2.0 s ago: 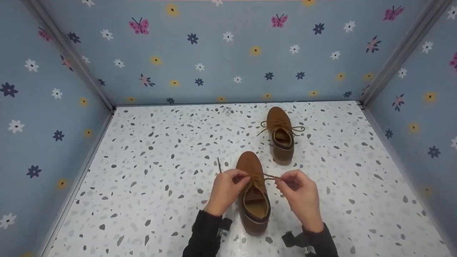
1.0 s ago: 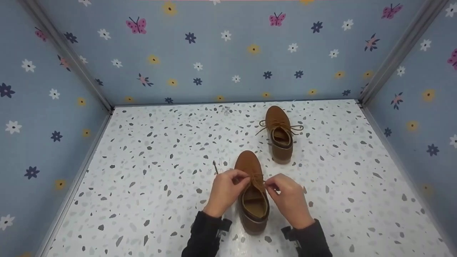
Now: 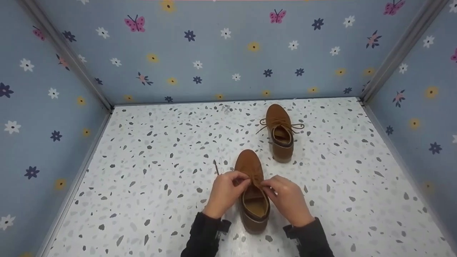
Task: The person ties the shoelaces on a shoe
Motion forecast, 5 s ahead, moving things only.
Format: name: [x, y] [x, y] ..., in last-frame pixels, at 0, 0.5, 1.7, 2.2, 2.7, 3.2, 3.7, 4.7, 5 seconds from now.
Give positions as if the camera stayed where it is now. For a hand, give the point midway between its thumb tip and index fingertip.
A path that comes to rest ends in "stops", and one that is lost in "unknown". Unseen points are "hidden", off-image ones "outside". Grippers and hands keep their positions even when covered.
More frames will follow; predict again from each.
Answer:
left hand: [244, 176] [246, 178] [247, 179] [244, 179] [240, 178] [240, 177] [234, 176] [232, 180] [225, 181]
right hand: [257, 183] [258, 182] [253, 169] [273, 167] [293, 167] [258, 176] [265, 173] [267, 180] [274, 179]

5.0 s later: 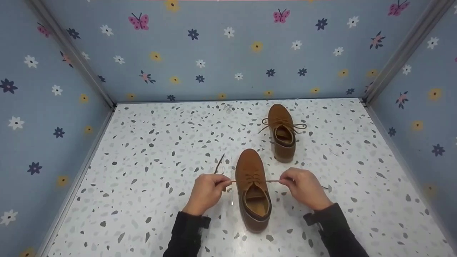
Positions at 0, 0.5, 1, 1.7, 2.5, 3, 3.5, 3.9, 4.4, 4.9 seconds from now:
left hand: [227, 180] [223, 184] [228, 181] [224, 166] [244, 153] [235, 164] [242, 140] [231, 161] [234, 164] [236, 167]
right hand: [275, 178] [276, 183] [273, 182] [273, 186] [276, 188] [275, 179] [279, 167] [283, 167] [281, 158] [238, 138]

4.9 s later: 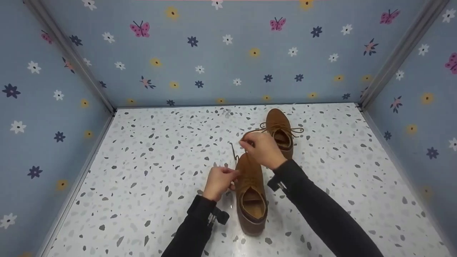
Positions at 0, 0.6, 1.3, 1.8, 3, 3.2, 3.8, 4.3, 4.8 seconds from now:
brown shoelace: [248, 180] [247, 180] [237, 174] [237, 178] [238, 175] [238, 179] [248, 183] stops
left hand: [235, 170] [233, 171] [233, 168] [234, 166] [228, 171] [228, 179] [240, 185] [239, 187] [239, 200]
right hand: [236, 141] [227, 153] [233, 185] [232, 185] [238, 175] [240, 174] [249, 172] stops

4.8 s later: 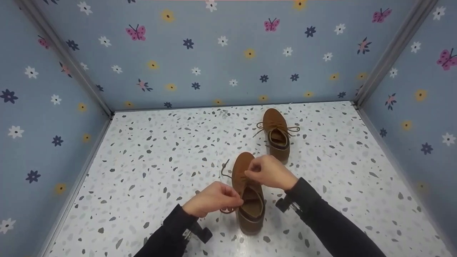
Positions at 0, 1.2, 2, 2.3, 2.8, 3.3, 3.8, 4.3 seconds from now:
left hand: [236, 199] [244, 194] [238, 180] stops
right hand: [243, 171] [242, 171] [238, 182] [242, 189] [245, 190] [249, 178] [244, 177] [243, 178]

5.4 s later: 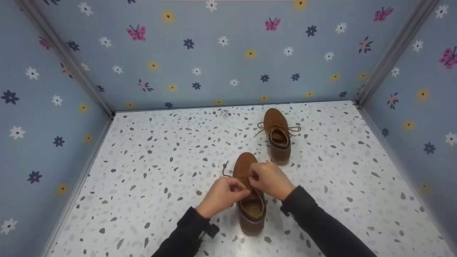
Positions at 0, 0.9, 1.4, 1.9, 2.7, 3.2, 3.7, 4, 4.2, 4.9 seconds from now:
left hand: [243, 189] [241, 176] [237, 176] [231, 175] [231, 172] [223, 177] [227, 171] [221, 172] stops
right hand: [247, 174] [245, 175] [243, 184] [254, 178] [255, 175] [264, 180] [260, 176] [264, 174] stops

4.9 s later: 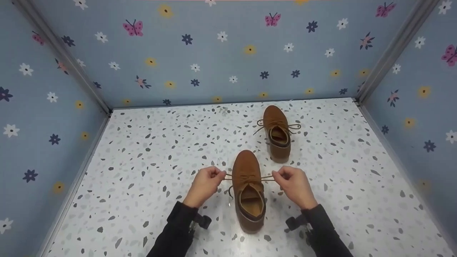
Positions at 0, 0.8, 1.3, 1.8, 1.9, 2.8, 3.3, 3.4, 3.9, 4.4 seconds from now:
left hand: [219, 172] [221, 177] [216, 175] [214, 181] [215, 180] [213, 180] [215, 174] [215, 175] [213, 181] [214, 181]
right hand: [268, 173] [268, 182] [272, 182] [271, 183] [273, 182] [274, 183] [276, 175] [275, 177] [274, 182] [274, 182]

